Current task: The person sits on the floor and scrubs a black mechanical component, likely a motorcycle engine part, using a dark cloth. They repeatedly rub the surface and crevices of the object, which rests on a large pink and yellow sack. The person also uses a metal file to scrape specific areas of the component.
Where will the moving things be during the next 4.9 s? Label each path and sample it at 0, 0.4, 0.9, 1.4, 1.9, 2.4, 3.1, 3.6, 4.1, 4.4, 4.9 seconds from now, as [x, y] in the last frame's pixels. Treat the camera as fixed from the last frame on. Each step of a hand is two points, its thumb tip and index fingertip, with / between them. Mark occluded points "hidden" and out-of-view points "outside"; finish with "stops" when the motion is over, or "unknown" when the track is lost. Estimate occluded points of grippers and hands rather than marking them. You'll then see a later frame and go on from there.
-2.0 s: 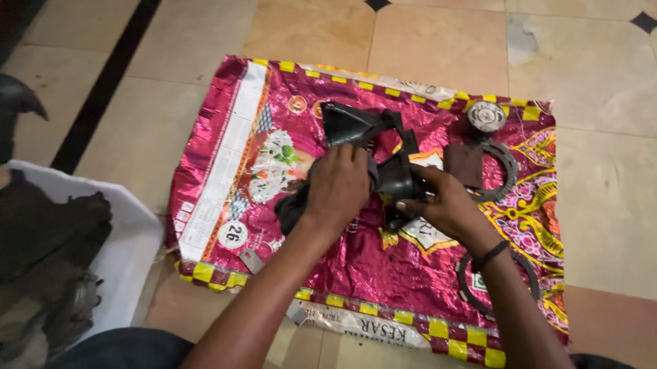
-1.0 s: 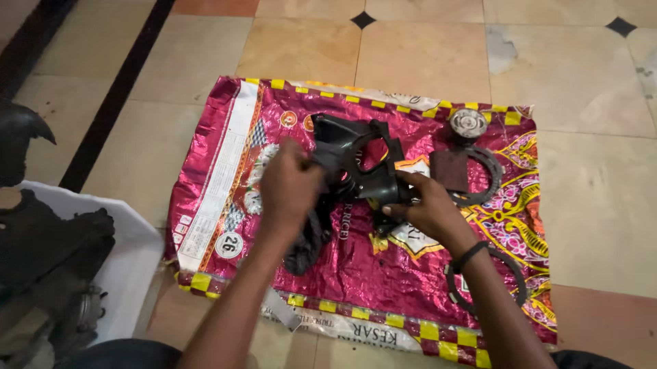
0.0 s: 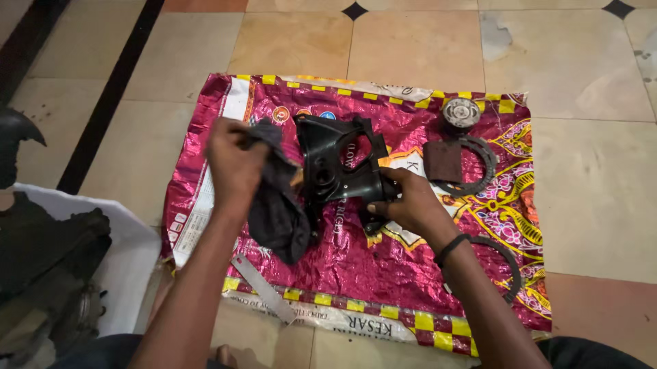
black molded mechanical component: [341, 167] [354, 163] [347, 168] [339, 164] [347, 164] [349, 163] [381, 188] [378, 189] [363, 180] [367, 183] [373, 181]
dark gray cloth: [276, 200] [276, 209] [274, 212] [274, 186] [275, 208] [275, 211] [305, 210] [340, 224] [387, 235] [363, 224] [305, 187]
left hand: [272, 136]/[253, 134] [342, 178]/[336, 155] [325, 163]/[317, 151] [229, 137]/[234, 138] [335, 181]/[333, 165] [328, 172]/[326, 159] [293, 193]/[268, 184] [339, 190]/[330, 186] [384, 214]/[375, 193] [344, 197]/[345, 189] [278, 160]/[270, 159]
right hand: [371, 211]/[378, 173] [372, 210]/[380, 171] [368, 213]/[376, 174] [368, 210]/[377, 169] [369, 213]/[378, 174] [371, 212]/[371, 168] [431, 212]/[414, 175] [414, 221]/[401, 164] [406, 211]/[387, 185] [417, 202]/[398, 169] [424, 197]/[400, 167]

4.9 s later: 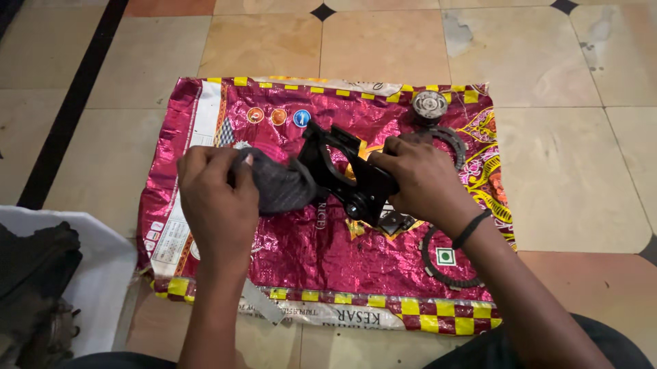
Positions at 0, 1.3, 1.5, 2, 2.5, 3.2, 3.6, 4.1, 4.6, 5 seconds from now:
black molded mechanical component: [346, 176] [339, 175] [341, 176] [330, 168] [336, 175] [331, 176] [336, 177] [338, 175] [363, 176] [353, 156]
dark gray cloth: [279, 186] [337, 226] [322, 219] [295, 207] [328, 224] [294, 214] [335, 229] [342, 218] [333, 220] [316, 197]
left hand: [250, 161]/[242, 160] [334, 189]/[328, 194] [319, 188]/[311, 187] [342, 195]/[341, 195] [326, 187]/[318, 184] [333, 188]/[328, 198] [333, 195]/[323, 192] [342, 187]/[339, 188] [334, 168]/[327, 158] [372, 198]/[380, 171]
right hand: [395, 189]/[370, 161] [381, 184]/[366, 159] [382, 181]/[369, 161] [379, 181]/[359, 161] [381, 184]/[361, 164] [380, 187]/[365, 168] [386, 188]/[366, 162] [372, 184]/[371, 165] [398, 195]/[396, 170] [398, 193]/[393, 161]

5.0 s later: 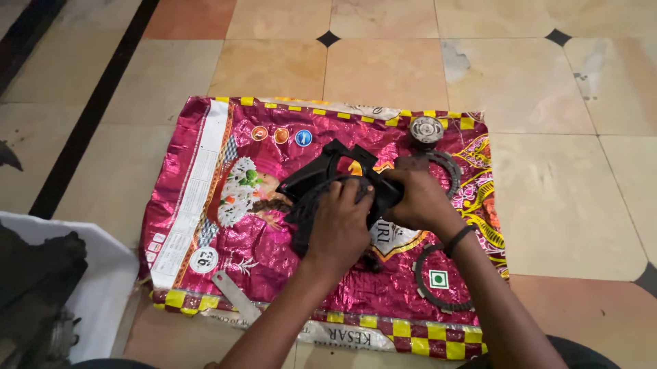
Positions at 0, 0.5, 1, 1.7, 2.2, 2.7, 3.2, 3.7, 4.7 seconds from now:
black molded mechanical component: [344, 176] [356, 200] [345, 196] [364, 192] [333, 172] [337, 175] [347, 200] [324, 165] [370, 185]
dark gray cloth: [308, 215] [326, 243] [292, 213] [284, 216] [295, 214] [290, 214] [317, 241] [294, 213] [300, 201]
left hand: [361, 216]/[369, 191] [331, 211]/[336, 203] [302, 249]/[268, 229] [349, 172]/[346, 174] [364, 206]/[363, 180] [356, 219]/[361, 207] [320, 198]/[316, 193] [367, 185]/[363, 166] [371, 161]/[350, 148]
right hand: [387, 212]/[382, 181] [380, 212]/[378, 185] [384, 211]/[384, 188] [385, 213]/[382, 185] [380, 209]/[380, 185] [384, 215]/[381, 181] [380, 218]/[379, 189] [375, 212]/[376, 179] [375, 210]/[384, 159]

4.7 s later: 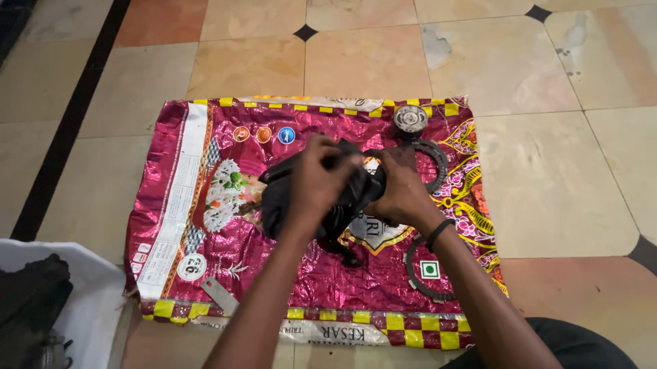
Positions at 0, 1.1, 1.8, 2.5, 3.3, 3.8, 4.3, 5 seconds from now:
black molded mechanical component: [357, 182] [344, 189] [311, 150] [325, 161] [321, 162] [346, 169] [349, 189] [341, 193]
dark gray cloth: [285, 203] [313, 180] [285, 188] [280, 204] [280, 208] [275, 207] [319, 222] [295, 217]
left hand: [355, 158]/[333, 145] [310, 131]/[290, 131] [353, 180]/[343, 174] [343, 165]/[329, 167] [345, 202]/[352, 175] [337, 185]/[346, 166] [320, 197]/[340, 192] [285, 183]/[293, 171]
right hand: [364, 207]/[370, 154] [363, 208]/[378, 138] [361, 198]/[371, 117] [359, 209]/[368, 123] [366, 204]/[379, 127] [366, 205]/[374, 128] [376, 210]/[385, 141] [377, 213]/[382, 145]

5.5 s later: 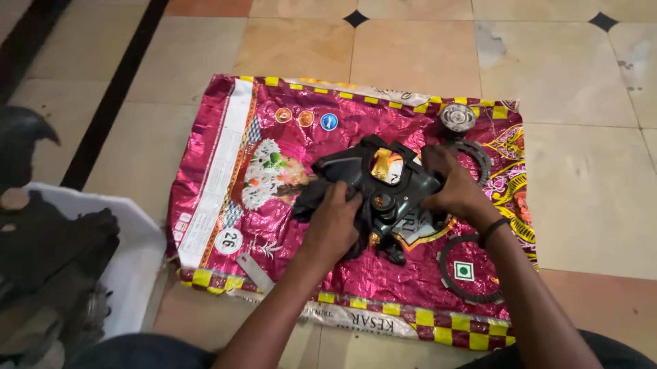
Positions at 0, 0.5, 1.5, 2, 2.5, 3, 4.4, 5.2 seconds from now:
black molded mechanical component: [381, 189] [387, 181] [398, 172] [398, 172] [398, 172] [385, 174] [375, 170] [371, 174]
dark gray cloth: [313, 203] [340, 223] [357, 194] [361, 173] [363, 237] [331, 248] stops
brown sandpaper piece: [435, 158] [435, 158] [435, 158] [435, 158] [450, 160] [365, 196] [367, 197] [367, 212]
left hand: [347, 222]/[359, 197] [318, 193]/[319, 179] [344, 198]/[337, 184] [356, 181]/[337, 172] [371, 199]/[365, 192] [376, 232]/[379, 214] [364, 200]/[363, 194] [350, 175]/[347, 161]
right hand: [423, 208]/[435, 147] [423, 206]/[432, 149] [342, 216]/[351, 188] [358, 195]/[354, 177] [432, 181]/[456, 143] [414, 193]/[430, 161] [391, 212]/[388, 164] [386, 212]/[389, 164]

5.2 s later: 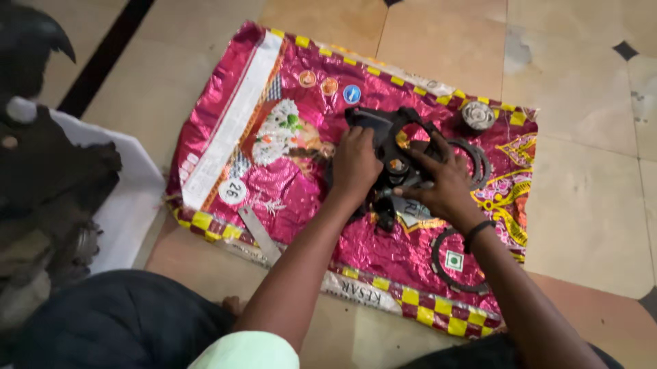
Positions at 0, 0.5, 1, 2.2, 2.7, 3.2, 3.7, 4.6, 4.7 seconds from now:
brown sandpaper piece: [380, 194] [377, 205] [378, 183] hidden hidden [347, 148] hidden hidden hidden
left hand: [370, 153]/[370, 139] [375, 202]/[377, 195] [379, 187]/[381, 175] [358, 170]/[360, 164] [359, 196]/[359, 188] [356, 146]/[354, 141] [355, 154]/[354, 150] [355, 151]/[358, 145] [361, 163]/[363, 160]

